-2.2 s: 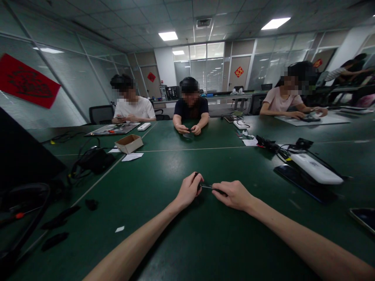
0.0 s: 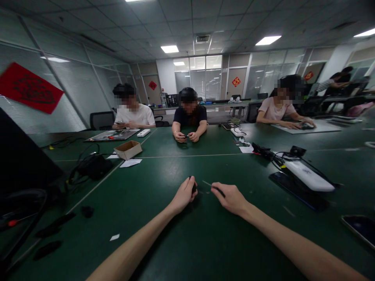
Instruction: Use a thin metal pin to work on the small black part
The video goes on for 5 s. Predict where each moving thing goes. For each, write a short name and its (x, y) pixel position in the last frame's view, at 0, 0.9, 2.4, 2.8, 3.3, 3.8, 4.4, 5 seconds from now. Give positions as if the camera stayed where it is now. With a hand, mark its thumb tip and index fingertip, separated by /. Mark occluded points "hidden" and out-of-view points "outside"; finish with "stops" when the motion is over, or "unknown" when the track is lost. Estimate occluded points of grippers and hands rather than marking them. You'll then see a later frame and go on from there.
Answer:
thin metal pin tool with black handle: (213, 187) (211, 194) (213, 192) (212, 194) (211, 194) (211, 193) (221, 175) (212, 194)
right hand: (215, 190)/(212, 188) (213, 198)/(209, 195) (214, 197)/(211, 194) (214, 199)/(210, 195) (213, 200)/(209, 197) (213, 198)/(210, 196) (221, 181)/(217, 181) (214, 197)/(211, 195)

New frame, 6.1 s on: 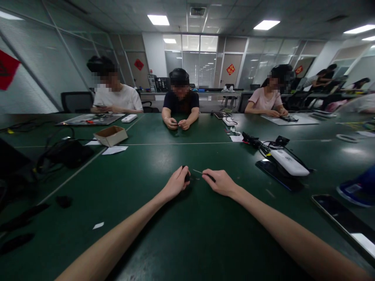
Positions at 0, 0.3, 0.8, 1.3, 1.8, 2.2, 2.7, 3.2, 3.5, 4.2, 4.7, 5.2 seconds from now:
thin metal pin tool with black handle: (204, 174) (202, 179) (202, 179) (203, 179) (201, 178) (201, 179) (197, 179) (198, 178) (198, 180) (198, 181) (198, 179) (209, 163)
right hand: (206, 176)/(203, 175) (204, 183)/(200, 180) (203, 183)/(200, 181) (205, 182)/(202, 180) (203, 182)/(200, 180) (202, 182)/(199, 180) (199, 183)/(197, 181) (199, 179)/(197, 179) (199, 182)/(196, 182) (199, 183)/(197, 182) (199, 183)/(196, 180) (209, 167)/(205, 168)

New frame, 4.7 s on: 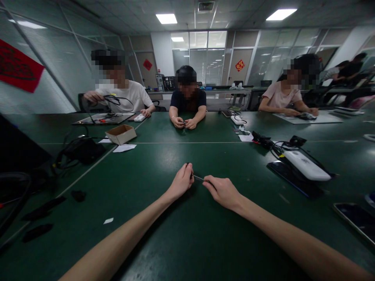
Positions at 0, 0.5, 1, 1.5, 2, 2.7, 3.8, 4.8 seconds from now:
small black plastic part: (190, 173) (191, 173) (191, 173) (192, 174) (192, 175) (191, 172) (193, 174) (197, 178)
thin metal pin tool with black handle: (205, 180) (217, 164) (207, 180) (208, 180) (208, 181) (209, 181) (218, 169) (214, 177)
left hand: (192, 165)/(193, 173) (192, 166)/(194, 174) (189, 164)/(195, 172) (192, 167)/(195, 174) (193, 168)/(196, 175) (195, 169)/(195, 174) (199, 174)/(199, 179) (202, 175)/(204, 179)
right hand: (206, 184)/(204, 181) (217, 168)/(213, 169) (208, 184)/(206, 182) (209, 184)/(206, 183) (209, 185)/(206, 185) (211, 184)/(208, 184) (219, 171)/(215, 171) (213, 183)/(212, 179)

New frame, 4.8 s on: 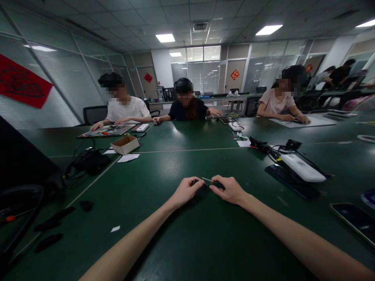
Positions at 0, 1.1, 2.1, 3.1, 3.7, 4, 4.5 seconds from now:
small black plastic part: (198, 183) (194, 185) (190, 181) (192, 183) stops
thin metal pin tool with black handle: (213, 182) (211, 188) (210, 185) (209, 188) stops
left hand: (202, 181)/(205, 184) (194, 177)/(196, 185) (194, 175)/(194, 181) (193, 175)/(196, 183) (195, 175)/(195, 182) (194, 176)/(195, 184) (197, 178)/(196, 184)
right hand: (213, 188)/(212, 184) (212, 193)/(210, 190) (212, 191)/(209, 186) (212, 193)/(208, 188) (213, 191)/(209, 188) (212, 192)/(209, 190) (212, 194)/(211, 192)

